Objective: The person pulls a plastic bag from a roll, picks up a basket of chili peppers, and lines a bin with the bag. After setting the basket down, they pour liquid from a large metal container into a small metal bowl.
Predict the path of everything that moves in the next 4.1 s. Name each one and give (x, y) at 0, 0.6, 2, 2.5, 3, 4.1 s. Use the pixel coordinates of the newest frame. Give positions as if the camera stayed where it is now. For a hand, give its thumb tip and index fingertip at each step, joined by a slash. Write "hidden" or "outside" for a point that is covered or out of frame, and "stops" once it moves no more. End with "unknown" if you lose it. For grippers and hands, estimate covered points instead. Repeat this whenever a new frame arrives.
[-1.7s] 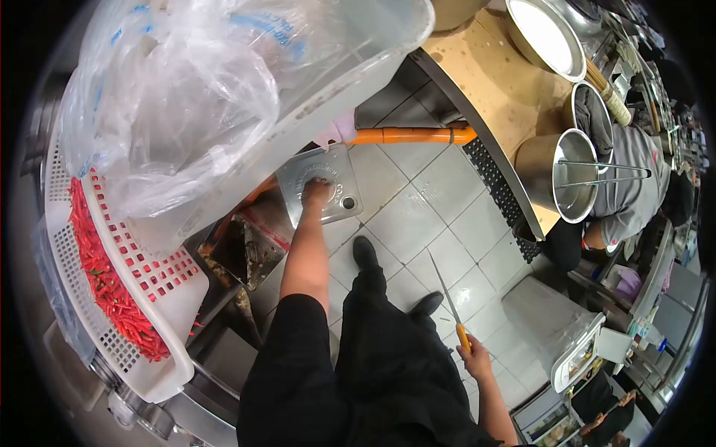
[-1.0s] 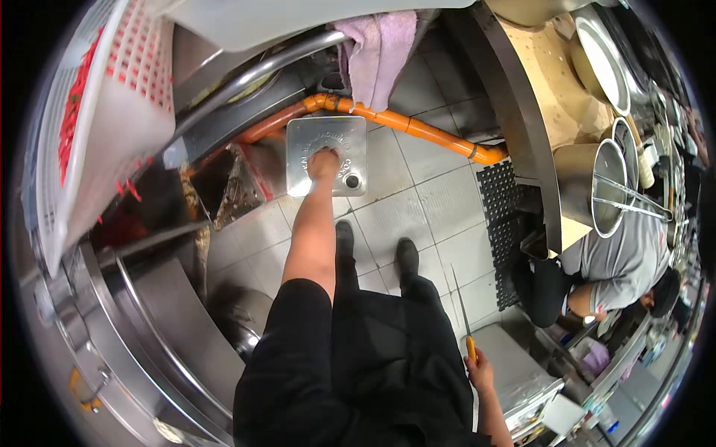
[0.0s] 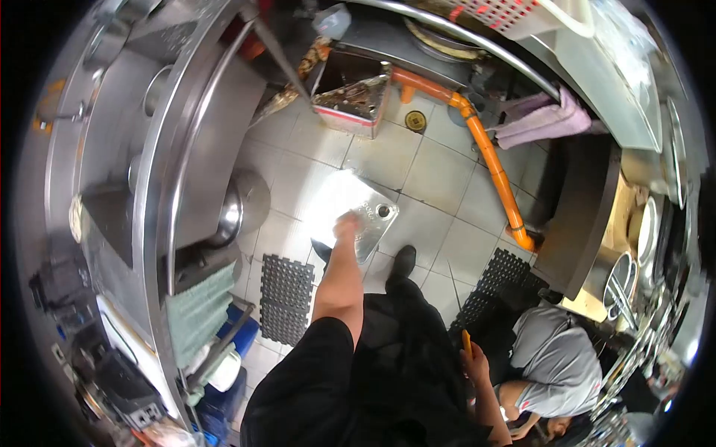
large square metal oil tin: (354, 216) (324, 238) (323, 228) stops
long knife with yellow handle: (462, 322) (443, 312) (281, 347) (275, 337) (268, 325) (287, 316)
left hand: (347, 205)/(353, 214) (305, 236)/(312, 237) (291, 351)/(288, 341) (263, 336)/(253, 314) (269, 327)/(265, 319) (303, 336)/(284, 321)
right hand: (463, 350)/(471, 339) (446, 340)/(455, 329) (283, 345)/(289, 336) (214, 345)/(215, 317) (140, 421)/(117, 394) (306, 326)/(307, 316)

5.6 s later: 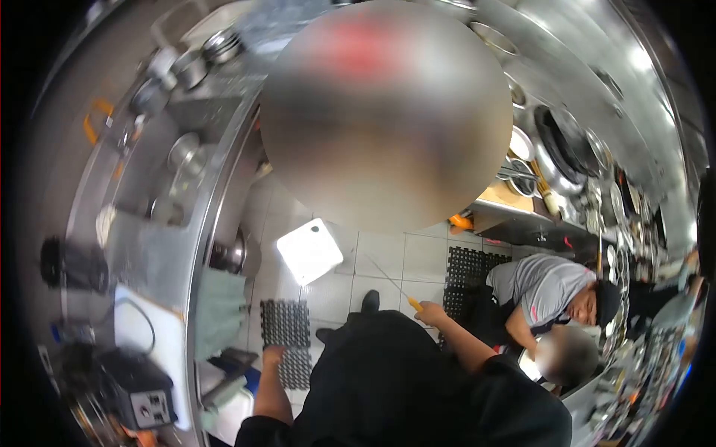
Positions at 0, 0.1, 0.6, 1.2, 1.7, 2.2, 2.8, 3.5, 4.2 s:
long knife with yellow handle: (399, 289) (403, 285) (427, 305) (402, 405) outside outside outside outside outside
left hand: (283, 350)/(285, 345) (292, 343)/(294, 338) (326, 305)/(319, 304) (340, 306)/(333, 304) (365, 334)/(359, 329) (373, 406)/(369, 400) (354, 385)/(349, 382) (353, 385)/(347, 380) (345, 386)/(338, 381)
right hand: (416, 312)/(420, 305) (418, 308)/(421, 302) (431, 330)/(432, 327) (385, 426)/(390, 425) outside outside outside outside outside

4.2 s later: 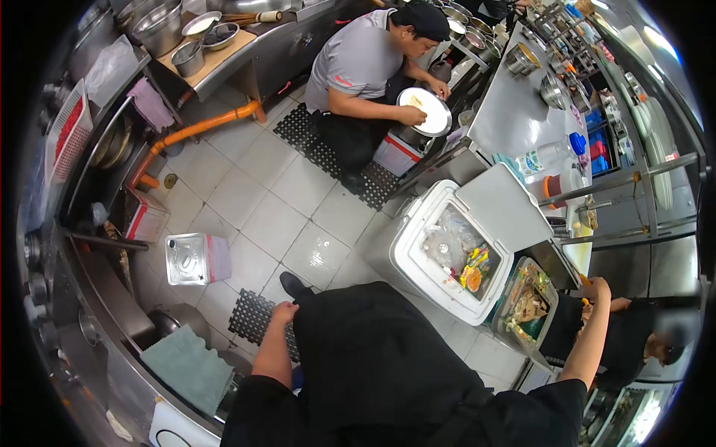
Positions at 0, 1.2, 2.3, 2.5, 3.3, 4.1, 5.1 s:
long knife with yellow handle: (573, 268) (580, 258) (574, 251) (575, 250) (575, 250) (575, 250) (568, 249)
left hand: (298, 302)/(294, 306) (299, 309)/(295, 313) (303, 306)/(297, 310) (302, 307)/(295, 308) (303, 312)/(298, 314) (304, 310)/(298, 314) (266, 290)/(262, 293)
right hand: (586, 287)/(588, 284) (611, 269)/(612, 268) (606, 253)/(606, 252) (606, 253)/(606, 252) (606, 254)/(607, 251) (606, 255)/(607, 252) (442, 268)/(442, 266)

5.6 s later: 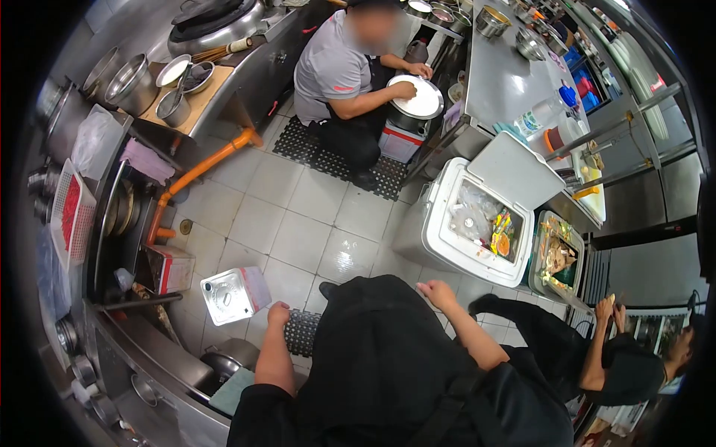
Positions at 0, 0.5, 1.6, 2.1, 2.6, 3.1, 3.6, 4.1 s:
left hand: (291, 309)/(288, 306) (305, 316)/(305, 318) (297, 274)/(289, 283) (345, 266)/(343, 272) (378, 313)/(371, 311) (425, 306)/(419, 307) (450, 301)/(447, 301) (392, 319)/(388, 320)
right hand: (419, 283)/(427, 289) (420, 305)/(425, 310) (402, 356)/(404, 358) (411, 364)/(408, 364) (426, 387)/(421, 389) (461, 377)/(459, 377) (485, 368)/(485, 371) (481, 346)/(481, 347)

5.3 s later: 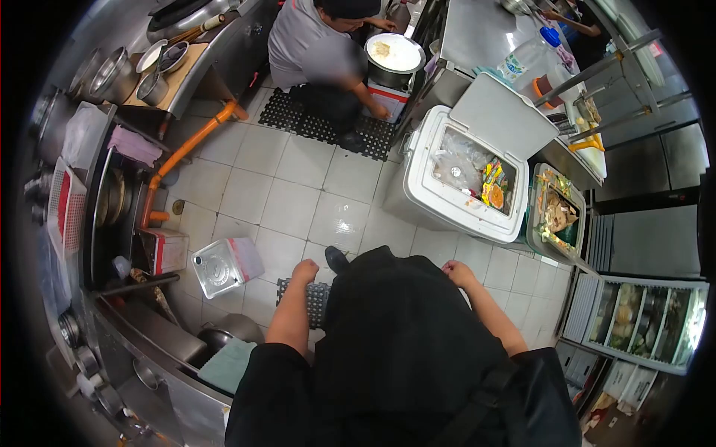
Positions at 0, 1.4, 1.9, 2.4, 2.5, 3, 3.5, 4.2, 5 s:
large square metal oil tin: (224, 267) (224, 267) (224, 267) (222, 265) (221, 267) (195, 270) (136, 263) (108, 381) (159, 413)
left hand: (317, 264)/(316, 265) (262, 323)/(266, 321) (235, 290)/(238, 287) (252, 296)/(253, 292) (250, 295)/(250, 291) (249, 293)/(254, 286) (194, 304)/(199, 288) (167, 392)/(160, 379) (169, 399)/(168, 392)
right hand: (443, 268)/(444, 268) (237, 249)/(242, 244) (209, 280)/(208, 275) (212, 284)/(214, 279) (209, 285)/(213, 279) (178, 293)/(180, 286) (94, 316)/(95, 309) unknown

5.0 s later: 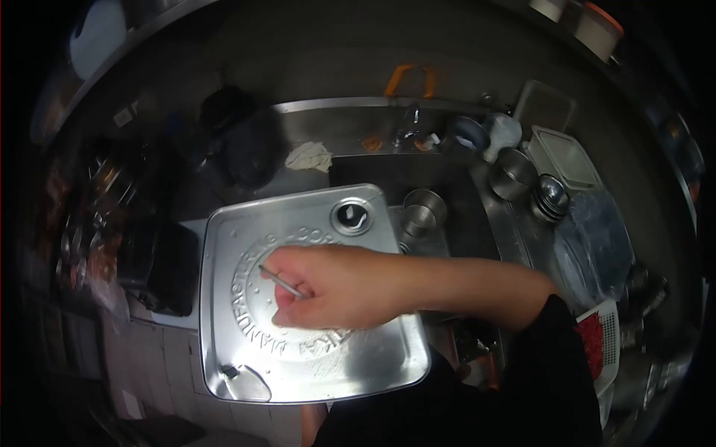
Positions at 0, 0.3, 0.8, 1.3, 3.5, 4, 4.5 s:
large square metal oil tin: (308, 296) (301, 300) (333, 272) (361, 239) (453, 172) stops
left hand: (286, 350)/(304, 339) (291, 350)/(306, 339) (298, 351)/(307, 339) (303, 336)/(310, 326) unknown
right hand: (280, 315)/(295, 296) (296, 313)/(283, 285) (410, 220)/(399, 218) (451, 173)/(451, 173) (460, 161)/(463, 161) stops

